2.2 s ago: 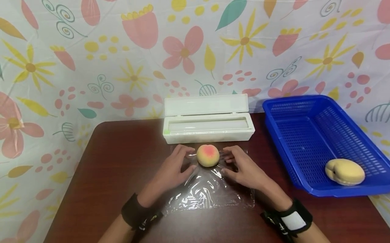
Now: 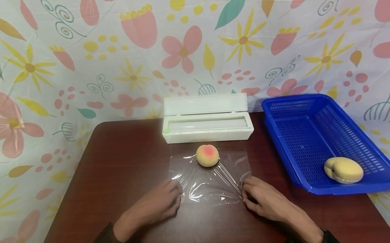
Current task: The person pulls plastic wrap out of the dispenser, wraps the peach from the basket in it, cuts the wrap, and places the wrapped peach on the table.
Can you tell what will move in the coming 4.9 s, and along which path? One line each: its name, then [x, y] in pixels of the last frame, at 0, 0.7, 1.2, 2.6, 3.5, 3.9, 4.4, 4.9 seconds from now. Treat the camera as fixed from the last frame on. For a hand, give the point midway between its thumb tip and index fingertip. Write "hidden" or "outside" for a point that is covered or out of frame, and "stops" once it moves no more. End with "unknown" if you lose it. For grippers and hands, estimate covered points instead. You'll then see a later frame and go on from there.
clear plastic wrap sheet: [210, 178] [210, 169] [208, 159] [206, 145] [207, 143] stops
right hand: [252, 200] [252, 182] [253, 159] [244, 130] [245, 126] stops

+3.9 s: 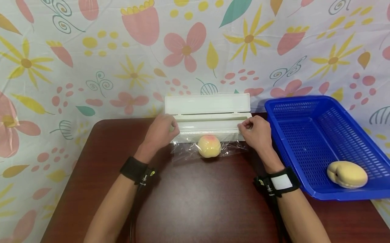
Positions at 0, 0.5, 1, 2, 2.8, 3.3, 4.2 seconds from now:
left hand: [179, 129] [180, 129] [177, 131] [182, 133] [183, 139] stops

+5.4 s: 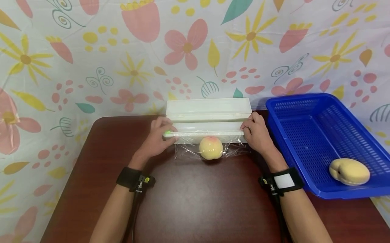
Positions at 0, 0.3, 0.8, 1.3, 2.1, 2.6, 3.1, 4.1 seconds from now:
green cutter slider: [168, 134] [168, 134] [168, 134] [168, 134] [168, 134] [168, 134] [173, 132] [182, 132]
left hand: [183, 137] [183, 137] [182, 137] [182, 137] [173, 134] [171, 133] [176, 133] [184, 133]
right hand: [250, 127] [251, 128] [252, 128] [252, 128] [261, 130] [260, 132] stops

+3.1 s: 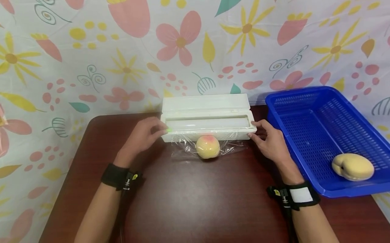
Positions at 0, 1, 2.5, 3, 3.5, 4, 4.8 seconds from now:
green cutter slider: [168, 130] [177, 130] [177, 130] [179, 131] [180, 131] [192, 129] [193, 131]
left hand: [172, 131] [180, 131] [182, 133] [183, 133] [184, 134] [189, 132] [197, 131]

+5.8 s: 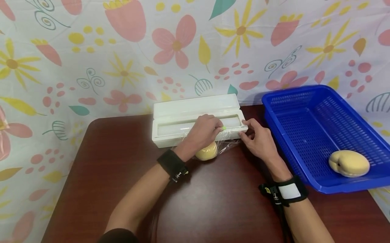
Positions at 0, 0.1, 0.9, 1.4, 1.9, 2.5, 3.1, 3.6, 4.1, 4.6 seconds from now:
clear plastic wrap sheet: [216, 147] [216, 147] [216, 147] [216, 147] [216, 147] [216, 147] [205, 151] [206, 151] [208, 155] [209, 158]
green cutter slider: [222, 128] [224, 128] [241, 126] stops
left hand: [228, 128] [230, 128] [246, 126] [248, 126] [219, 117] [191, 146] [194, 153] [190, 152] [188, 161] [186, 162]
right hand: [248, 128] [248, 128] [247, 128] [247, 128] [247, 128] [251, 130] [242, 137] [239, 145] unknown

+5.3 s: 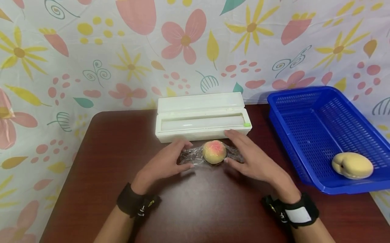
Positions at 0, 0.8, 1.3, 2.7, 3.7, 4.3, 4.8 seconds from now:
yellow-pink peach: [214, 152] [213, 153] [214, 154] [209, 152] [201, 143] [208, 148] [209, 147]
clear plastic wrap sheet: [211, 155] [206, 155] [207, 154] [202, 148] [204, 143] [208, 145] [208, 145]
left hand: [198, 157] [198, 159] [198, 157] [211, 151] [199, 141] [209, 147] [203, 143]
right hand: [232, 147] [217, 154] [218, 156] [213, 154] [214, 147] stops

